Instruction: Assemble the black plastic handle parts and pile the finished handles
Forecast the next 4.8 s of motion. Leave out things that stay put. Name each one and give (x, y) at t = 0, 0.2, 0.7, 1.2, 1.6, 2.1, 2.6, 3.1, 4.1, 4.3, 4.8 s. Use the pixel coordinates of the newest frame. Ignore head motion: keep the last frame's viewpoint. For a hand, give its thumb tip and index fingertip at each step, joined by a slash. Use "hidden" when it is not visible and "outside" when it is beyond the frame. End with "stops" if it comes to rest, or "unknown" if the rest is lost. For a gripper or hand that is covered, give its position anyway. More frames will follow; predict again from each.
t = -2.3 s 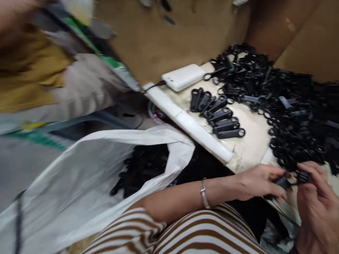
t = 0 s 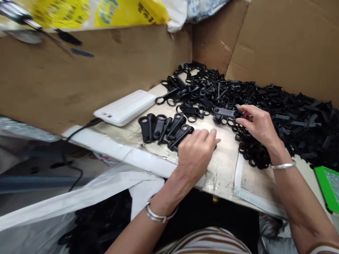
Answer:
black plastic handle with ring end: (227, 112) (245, 152) (250, 171) (247, 174) (247, 177) (245, 173) (248, 176) (246, 165) (213, 159) stops
black plastic handle with ring end: hidden (222, 115) (222, 115) (222, 115) (222, 115) (222, 115) (222, 115) (222, 115) (222, 115) (244, 145) (265, 182)
small black ribbed ring: hidden hidden (262, 151) (262, 175) (264, 182) (250, 165) (253, 174) (245, 163) hidden hidden hidden
small black ribbed ring: hidden hidden hidden hidden hidden hidden hidden hidden (270, 166) (268, 172) (272, 179)
left hand: (218, 140)/(215, 136) (245, 151)/(243, 142) (250, 165)/(248, 160) (255, 181)/(252, 166) (255, 186)/(252, 166) (252, 184)/(253, 161) (251, 182)/(256, 170) (241, 169)/(245, 162) (221, 117)/(223, 118) (241, 145)/(245, 145) (261, 186)/(262, 181)
right hand: (237, 121)/(235, 113) (256, 152)/(250, 142) (261, 154)/(259, 148) (267, 181)/(262, 175) (265, 188)/(262, 178) (252, 172)/(251, 161) (258, 177)/(253, 165) (253, 160)/(246, 152) (273, 173)/(274, 170) (270, 176)/(268, 172) (278, 180)/(268, 174)

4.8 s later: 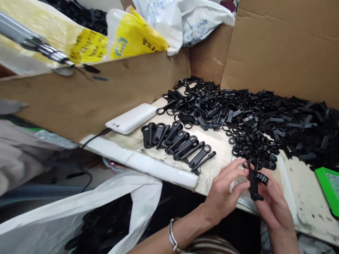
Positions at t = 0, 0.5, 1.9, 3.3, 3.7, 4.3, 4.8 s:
black plastic handle with ring end: (254, 181) (253, 177) (243, 174) (204, 161) stops
black plastic handle with ring end: hidden hidden hidden hidden hidden (225, 103) (239, 97)
small black ribbed ring: (262, 179) (255, 176) (250, 171) hidden hidden hidden hidden
small black ribbed ring: hidden hidden hidden (269, 149) (269, 185) (270, 184) (280, 182)
left hand: (249, 185)/(250, 179) (255, 176)/(258, 162) (248, 183)/(253, 166) (213, 124)/(218, 128) (226, 124)/(227, 113) (226, 108)/(225, 94) (239, 107)/(243, 91)
right hand: (268, 179)/(259, 174) (254, 181)/(251, 176) (249, 175)/(249, 168) (270, 150)/(263, 144) (268, 188)/(263, 182) (269, 187)/(265, 181) (283, 179)/(274, 174)

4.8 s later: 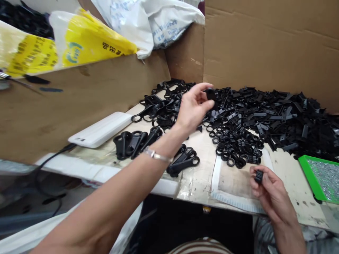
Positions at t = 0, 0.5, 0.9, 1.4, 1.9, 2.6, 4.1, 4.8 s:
black plastic handle with ring end: (210, 95) (241, 187) (220, 186) (221, 183) (222, 181) (226, 184) (185, 162) (185, 162)
small black ribbed ring: (259, 176) (249, 179) (229, 176) (231, 176) (227, 173) (230, 182) hidden hidden
small black ribbed ring: hidden hidden hidden hidden hidden hidden (246, 170) (227, 150)
left hand: (213, 106)/(214, 88) (231, 198)/(237, 170) (226, 181)/(231, 165) (227, 181)/(233, 165) (226, 186)/(232, 165) (226, 190)/(234, 174) unknown
right hand: (261, 173)/(255, 169) (249, 177)/(247, 173) (232, 179)/(228, 169) (233, 180)/(231, 169) (231, 182)/(226, 170) (234, 185)/(229, 174) (243, 175)/(248, 172) (226, 142)/(224, 140)

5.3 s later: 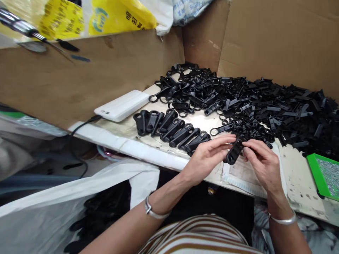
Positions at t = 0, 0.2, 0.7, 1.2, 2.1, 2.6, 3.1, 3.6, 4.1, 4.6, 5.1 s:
black plastic handle with ring end: (234, 152) (235, 154) (236, 158) (237, 154) (237, 159) (217, 152) (177, 126) (173, 135) stops
black plastic handle with ring end: (222, 129) (222, 129) (222, 129) (222, 129) (222, 129) (222, 129) (225, 121) (241, 161) (238, 163) (238, 165) (236, 164)
small black ribbed ring: (244, 149) (246, 151) (252, 155) (251, 161) (241, 156) (221, 151) hidden hidden hidden hidden hidden
small black ribbed ring: hidden hidden hidden hidden hidden hidden hidden hidden (270, 149) (258, 166) (242, 157)
left hand: (235, 153)/(238, 144) (234, 150)/(238, 146) (238, 158)/(241, 150) (239, 159)/(246, 152) (239, 166)/(245, 154) (214, 155)/(220, 144) (182, 129)/(182, 122) (248, 167)/(251, 158) (245, 169)/(246, 155) (244, 175)/(246, 154) (243, 174)/(248, 151)
right hand: (245, 149)/(241, 145) (246, 152)/(240, 149) (255, 156)/(251, 151) (251, 165)/(249, 153) (244, 161)/(242, 150) (222, 150)/(219, 159) (229, 125)/(226, 128) (259, 155)/(255, 153) (268, 151)/(268, 147) (259, 169)/(252, 162) (242, 161)/(240, 153)

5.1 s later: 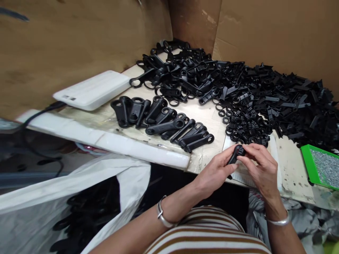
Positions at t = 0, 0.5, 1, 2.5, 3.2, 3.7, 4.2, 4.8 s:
black plastic handle with ring end: (234, 158) (234, 157) (231, 150) hidden hidden hidden hidden hidden
small black ribbed ring: hidden hidden hidden hidden (254, 146) (240, 149) (242, 149) (240, 156)
left hand: (242, 169)/(247, 144) (238, 166)/(245, 146) (227, 159)/(234, 140) (247, 154)/(244, 149) (248, 162)/(247, 147) (246, 164)/(250, 147) (240, 161)/(244, 144) (238, 164)/(243, 152)
right hand: (241, 154)/(239, 147) (239, 156)/(239, 148) (230, 151)/(222, 146) (274, 141)/(270, 139) (259, 146)/(253, 139) (244, 153)/(240, 146) (243, 156)/(243, 145) (246, 163)/(240, 151)

